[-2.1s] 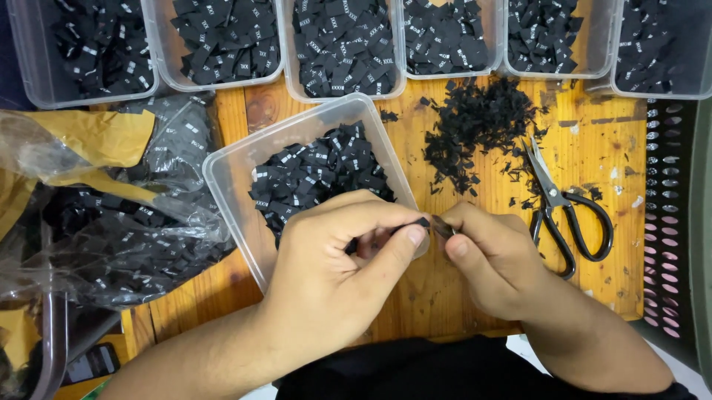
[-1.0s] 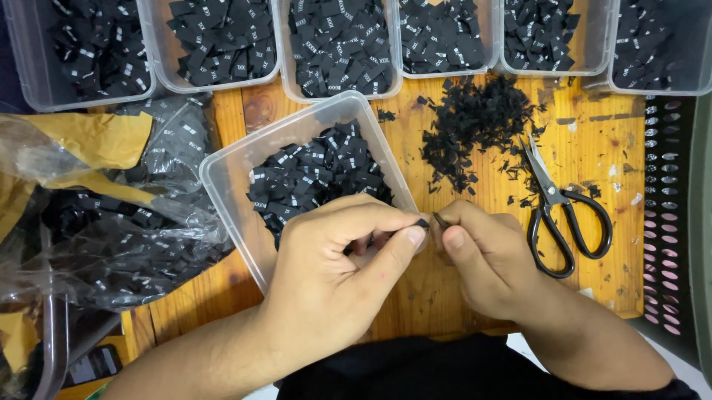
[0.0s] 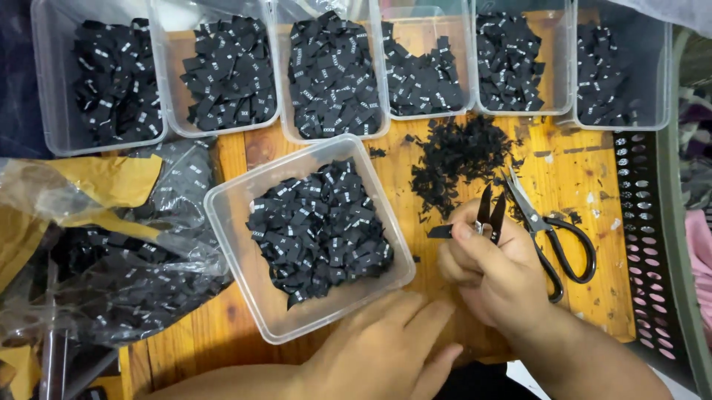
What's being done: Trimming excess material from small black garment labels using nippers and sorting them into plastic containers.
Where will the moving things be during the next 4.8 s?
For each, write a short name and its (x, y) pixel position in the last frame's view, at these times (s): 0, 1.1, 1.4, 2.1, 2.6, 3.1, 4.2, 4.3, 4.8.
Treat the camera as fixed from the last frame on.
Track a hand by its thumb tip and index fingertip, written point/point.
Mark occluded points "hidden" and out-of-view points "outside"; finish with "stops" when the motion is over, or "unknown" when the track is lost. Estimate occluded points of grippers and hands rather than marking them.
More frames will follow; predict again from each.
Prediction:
small black thread nippers: (487, 220) (499, 227) (492, 244) (485, 253) (446, 257) (430, 267) (445, 221) stops
small black garment label: (441, 232) (454, 241) (428, 270) (427, 269) (399, 260) (411, 262) (401, 263) (406, 261) hidden
left hand: (454, 350)/(437, 325) (437, 296)/(442, 249) (413, 291)/(417, 286) (414, 286)/(407, 246) (391, 261)/(399, 253) (402, 267)/(410, 263) (393, 277)/(394, 250) (390, 275)/(401, 268) (76, 165)/(91, 111)
right hand: (460, 231)/(451, 233) (474, 233)/(460, 234) (463, 256)/(448, 246) (449, 263)/(448, 257) (457, 265)/(429, 267) (432, 282)/(419, 281) (454, 233)/(427, 207) (455, 231)/(430, 206) (453, 236)/(427, 207)

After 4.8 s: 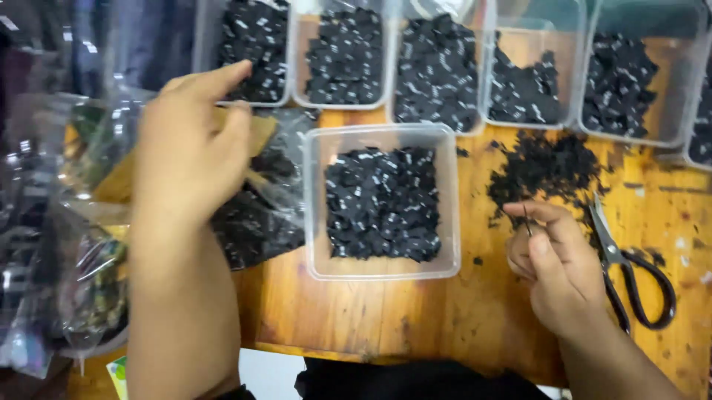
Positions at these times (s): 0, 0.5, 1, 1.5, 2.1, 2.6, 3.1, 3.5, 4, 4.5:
small black thread nippers: (527, 223) (537, 235) (540, 247) (541, 242) (547, 242) (564, 244) (548, 241) (549, 242) (538, 238) (501, 262)
left hand: (232, 108)/(248, 66) (266, 95)/(271, 89) (333, 172)/(342, 178) (338, 167)/(384, 149) (442, 199)/(440, 195) (328, 143)/(343, 145) (327, 176)/(321, 199) (345, 178)/(342, 187) (353, 182)/(343, 197) (449, 240)/(454, 259)
right hand: (538, 239)/(512, 208) (543, 245)/(516, 212) (546, 261)/(516, 228) (550, 257)/(514, 230) (554, 256)/(517, 229) (572, 252)/(532, 223) (553, 250)/(518, 227) (556, 254)/(520, 228) (544, 252)/(507, 228) (463, 275)/(473, 237)

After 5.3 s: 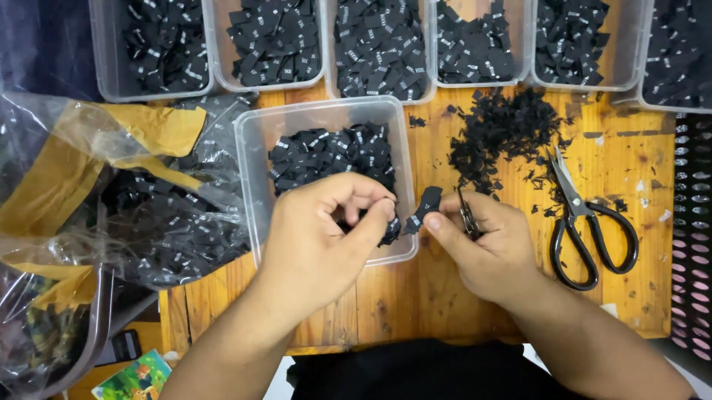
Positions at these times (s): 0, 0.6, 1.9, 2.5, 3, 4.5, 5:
small black thread nippers: (468, 218) (492, 204) (470, 198) (443, 185) (461, 181) (468, 200) (471, 198)
left hand: (387, 205)/(394, 208) (368, 185)/(377, 183) (363, 214)/(371, 214) (357, 212)/(342, 226) (338, 202)/(343, 198) (346, 214)/(352, 215) (347, 201)/(349, 210)
right hand: (431, 219)/(429, 223) (451, 201)/(443, 187) (444, 201)/(443, 179) (421, 200)/(441, 172) (442, 183)/(448, 164) (444, 200)/(442, 174) (443, 200)/(448, 169)

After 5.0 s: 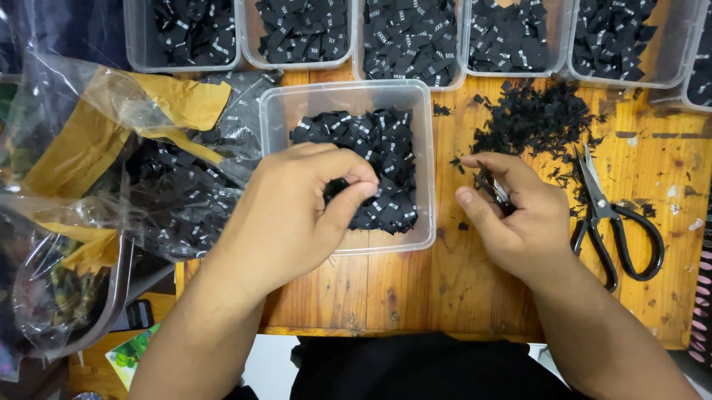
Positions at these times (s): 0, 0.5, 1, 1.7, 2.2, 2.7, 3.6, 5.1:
small black thread nippers: (495, 191) (466, 221) (515, 214) (552, 202) (542, 207) (510, 242) (526, 230) (503, 174)
small black garment label: (375, 191) (427, 213) (406, 205) hidden hidden hidden hidden hidden
small black garment label: hidden hidden hidden hidden hidden (429, 241) (472, 218) hidden
left hand: (370, 184)/(371, 194) (411, 211)/(415, 219) (432, 203)/(433, 200) (280, 154)/(279, 165) (285, 144)/(282, 153) (414, 244)/(425, 241) (303, 131)/(315, 139) (431, 210)/(434, 203)
right hand: (466, 191)/(473, 160) (428, 219)/(428, 222) (484, 192)/(478, 173) (515, 189)/(518, 162) (505, 194)/(510, 163) (461, 245)/(460, 210) (483, 219)/(482, 212) (493, 180)/(458, 190)

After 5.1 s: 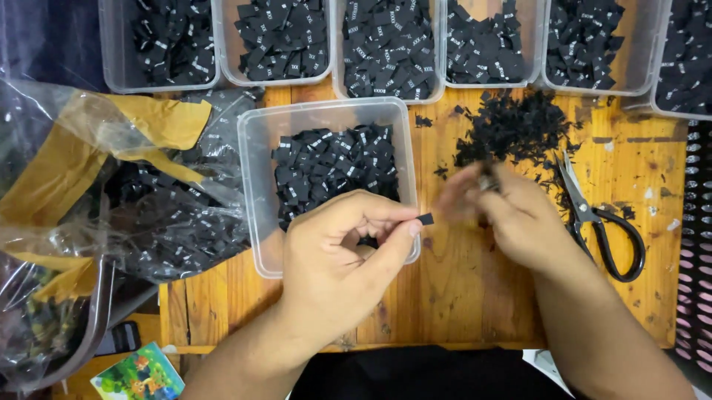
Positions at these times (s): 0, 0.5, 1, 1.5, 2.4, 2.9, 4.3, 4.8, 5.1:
small black thread nippers: (487, 182) (509, 245) (527, 242) (506, 275) (522, 260) (511, 245) (499, 260) stops
small black garment label: (424, 220) (456, 242) (459, 234) (445, 246) (456, 250) hidden hidden hidden hidden
left hand: (415, 224)/(417, 217) (454, 250)/(454, 241) (448, 266)/(449, 241) (438, 259)/(436, 244) (446, 258)/(452, 246) (235, 90)/(248, 81) (289, 157)/(290, 171) (288, 159)/(291, 164) (321, 162)/(320, 176)
right hand: (478, 189)/(444, 199) (462, 245)/(458, 237) (483, 237)/(479, 231) (451, 257)/(455, 246) (470, 258)/(467, 238) (471, 235)/(465, 215) (458, 243)/(462, 210) (459, 252)/(466, 211) (459, 250)/(464, 209)

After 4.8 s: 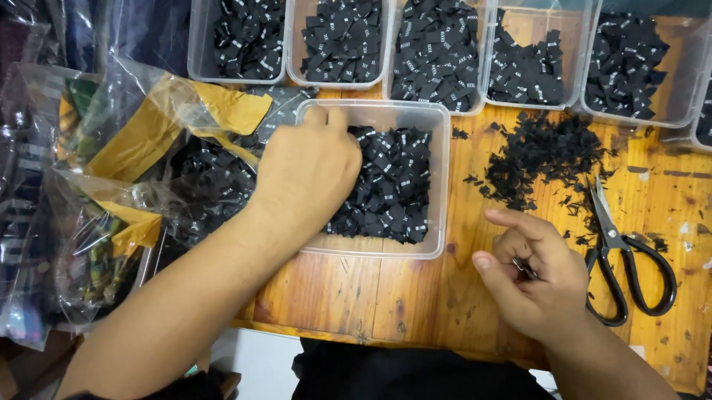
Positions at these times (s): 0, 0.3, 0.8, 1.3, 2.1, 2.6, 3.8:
small black thread nippers: (524, 269) (523, 264) (530, 271) (527, 271) (523, 265) (512, 264) (497, 284)
left hand: (331, 151)/(332, 156) (364, 152)/(360, 166) (481, 168)/(487, 172) (354, 161)/(372, 166) (367, 165)/(373, 165) (392, 164)/(392, 173) (439, 216)/(443, 208)
right hand: (482, 253)/(493, 214) (483, 251)/(492, 211) (484, 250)/(491, 219) (483, 254)/(493, 222) (483, 247)/(489, 219) (470, 247)/(476, 218) (452, 281)/(440, 247)

